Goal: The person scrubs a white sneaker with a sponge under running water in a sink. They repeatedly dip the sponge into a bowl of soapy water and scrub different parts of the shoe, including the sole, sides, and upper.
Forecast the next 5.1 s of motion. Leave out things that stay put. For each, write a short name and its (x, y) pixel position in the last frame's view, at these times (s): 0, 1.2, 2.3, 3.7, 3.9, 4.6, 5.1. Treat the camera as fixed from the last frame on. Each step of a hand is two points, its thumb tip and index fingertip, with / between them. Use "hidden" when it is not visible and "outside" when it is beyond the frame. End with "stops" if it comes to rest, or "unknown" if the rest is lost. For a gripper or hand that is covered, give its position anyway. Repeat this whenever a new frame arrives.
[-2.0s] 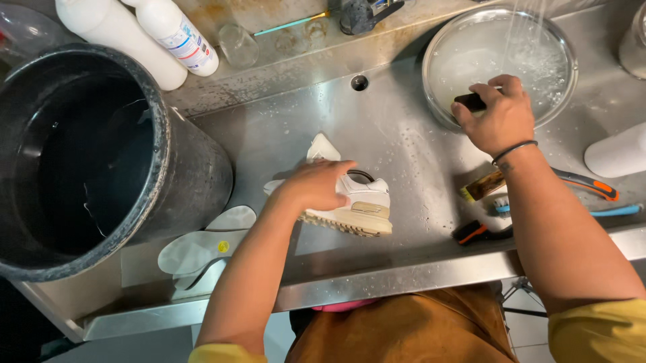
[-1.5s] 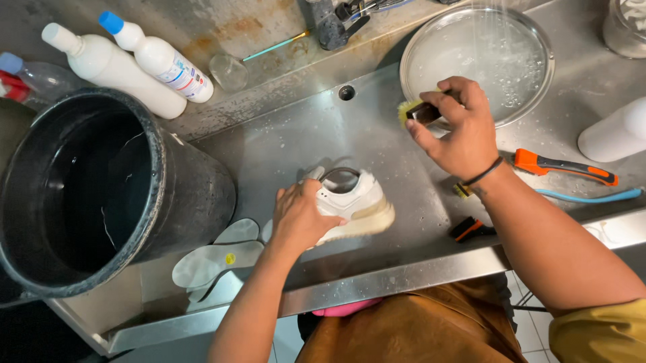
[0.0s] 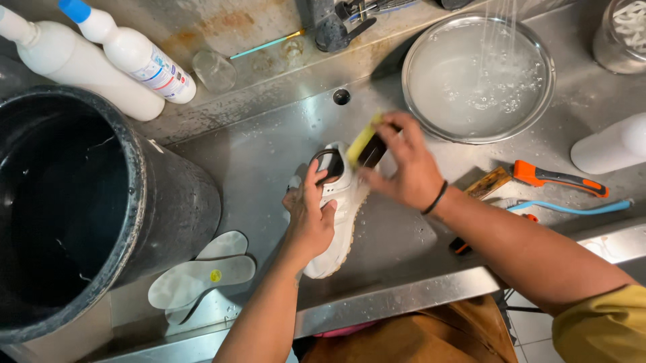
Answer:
white sneaker: (333, 210) (325, 209) (327, 208) (326, 198) (327, 199) (323, 197) (324, 191)
dark scrub brush with yellow bristles: (370, 143) (364, 202) (359, 170) (357, 221) (392, 154) (369, 152) (369, 214)
left hand: (329, 204)/(314, 165) (337, 225)/(343, 176) (344, 206)/(346, 189) (341, 214)/(345, 204) (339, 210)/(348, 193) (342, 204)/(345, 175) (341, 207)/(342, 175)
right hand: (358, 165)/(373, 124) (374, 225)/(353, 191) (362, 195)/(351, 156) (352, 234)/(336, 219) (399, 186)/(391, 140) (361, 184)/(365, 146) (377, 240)/(359, 213)

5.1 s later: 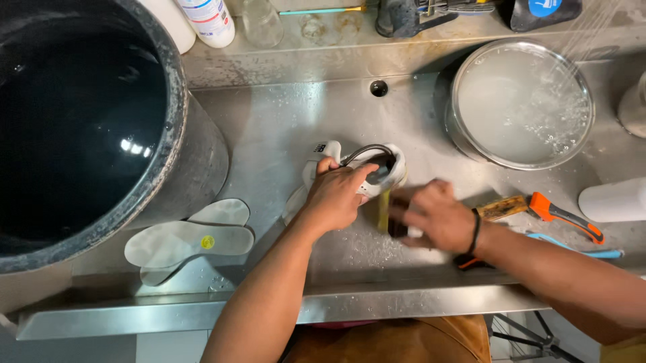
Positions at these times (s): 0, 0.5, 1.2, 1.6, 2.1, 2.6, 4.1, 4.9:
dark scrub brush with yellow bristles: (394, 213) (389, 213) (393, 218) (517, 110) (397, 217) (390, 181) (409, 167) (391, 205)
left hand: (363, 199)/(372, 167) (364, 202)/(374, 172) (360, 198)/(375, 174) (361, 191)/(376, 174) (362, 194)/(376, 155) stops
right hand: (394, 240)/(386, 209) (386, 244)/(378, 215) (398, 250)/(386, 212) (488, 136)/(529, 99) (390, 231)/(379, 210) (372, 211)/(390, 182) (398, 199)/(404, 160) (392, 225)/(381, 206)

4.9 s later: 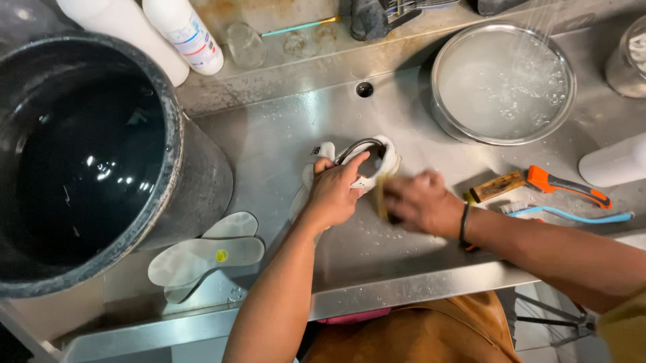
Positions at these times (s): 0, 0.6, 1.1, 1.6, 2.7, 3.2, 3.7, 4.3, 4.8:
white sneaker: (348, 176) (356, 183) (350, 188) (351, 182) (348, 190) (350, 186) stops
dark scrub brush with yellow bristles: (389, 199) (493, 100) (409, 141) (382, 202) (390, 185) (369, 230) (378, 223) (381, 220) (369, 228)
left hand: (359, 192)/(366, 156) (359, 189)/(371, 160) (355, 196)/(366, 164) (357, 196)/(368, 161) (347, 174)/(347, 143) (342, 169)/(341, 142) (346, 169)/(342, 143) stops
right hand: (393, 218)/(379, 200) (474, 121)/(511, 82) (396, 180)/(422, 126) (390, 226)/(372, 189) (384, 219)/(384, 158) (373, 261)/(348, 206) (384, 251)/(347, 213) (391, 249)/(359, 200) (381, 252)/(342, 225)

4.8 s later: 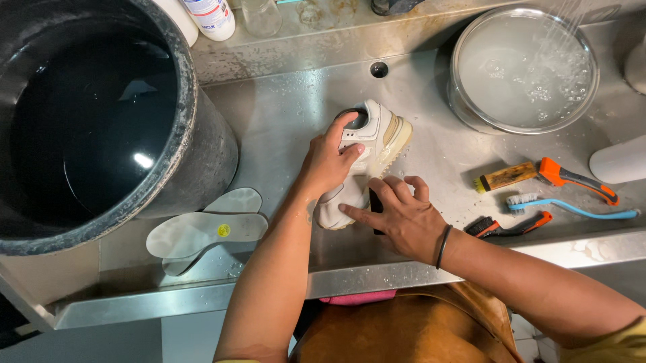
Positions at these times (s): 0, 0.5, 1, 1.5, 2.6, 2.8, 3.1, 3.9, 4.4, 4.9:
white sneaker: (361, 163) (356, 166) (358, 171) (362, 177) (370, 180) (364, 178) (364, 179) (369, 180) (361, 181) (368, 178)
dark scrub brush with yellow bristles: (376, 209) (382, 194) (400, 171) (402, 162) (443, 76) (403, 180) (401, 187) (431, 99) (390, 184) (461, 101)
left hand: (359, 149)/(354, 118) (362, 148)/(348, 108) (362, 154)/(352, 116) (365, 165)/(373, 138) (372, 169)/(380, 145) (371, 169)/(378, 146) (373, 168)/(381, 146) (372, 170)/(383, 149) (369, 168)/(378, 145) (368, 162)/(376, 148)
right hand: (386, 234)/(349, 204) (394, 224)/(356, 194) (401, 210)/(380, 170) (412, 194)/(409, 127) (432, 114)/(464, 46) (410, 202)/(393, 155) (408, 211)/(389, 169) (425, 131)/(453, 62) (394, 214)/(385, 161) (453, 130)/(482, 68)

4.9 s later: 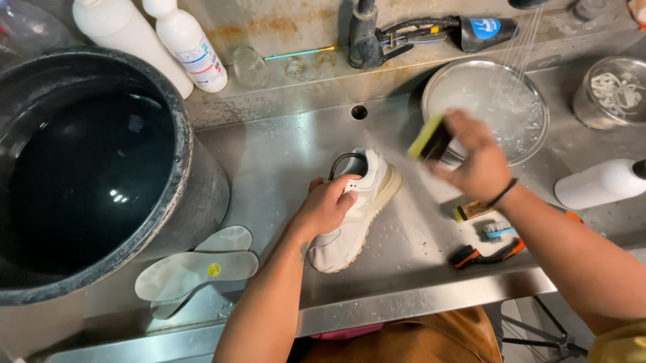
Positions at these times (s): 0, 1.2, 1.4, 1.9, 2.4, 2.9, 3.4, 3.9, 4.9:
white sneaker: (353, 212) (348, 217) (350, 214) (354, 211) (345, 221) (345, 210) (343, 222) (349, 212) (338, 234)
dark scrub brush with yellow bristles: (432, 140) (389, 163) (377, 233) (419, 150) (363, 185) (354, 234) (371, 186) (419, 150) (377, 199)
left hand: (352, 196)/(359, 183) (341, 181)/(358, 177) (343, 173)/(360, 169) (341, 174)/(364, 170) (348, 186)/(348, 187) (329, 163)/(348, 162) (344, 171)/(356, 168) (351, 182)/(349, 175) (352, 199)/(335, 220)
right hand: (428, 165)/(447, 112) (381, 187)/(401, 139) (380, 259)/(365, 218) (411, 181)/(433, 128) (365, 216)/(374, 159) (353, 266)/(348, 223) (364, 215)/(373, 168) (408, 178)/(434, 131) (373, 223)/(377, 192)

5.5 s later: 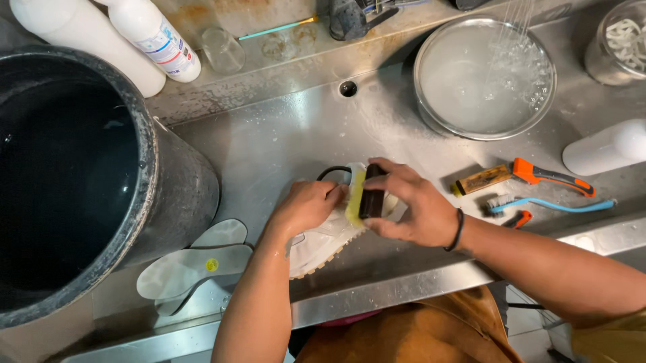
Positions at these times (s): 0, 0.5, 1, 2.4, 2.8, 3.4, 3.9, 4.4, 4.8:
white sneaker: (331, 227) (347, 221) (337, 216) (337, 212) (348, 206) (338, 214) (350, 210) (356, 214) (344, 221)
dark scrub brush with yellow bristles: (366, 194) (435, 111) (372, 174) (369, 186) (483, 91) (389, 153) (421, 125) (470, 99) (386, 184)
left hand: (341, 187)/(331, 207) (354, 209)/(346, 190) (344, 203)/(345, 155) (342, 194)/(356, 164) (345, 195)/(349, 177) (348, 196)/(356, 178) (354, 200)/(356, 186) (357, 212)/(363, 197) (360, 211)/(364, 196)
right hand: (364, 223)/(361, 185) (417, 136)/(435, 105) (361, 208)/(367, 164) (364, 221)/(363, 181) (458, 101)/(484, 80) (379, 187)/(385, 152) (407, 155)/(412, 126) (453, 113)/(467, 87) (385, 216)/(381, 188)

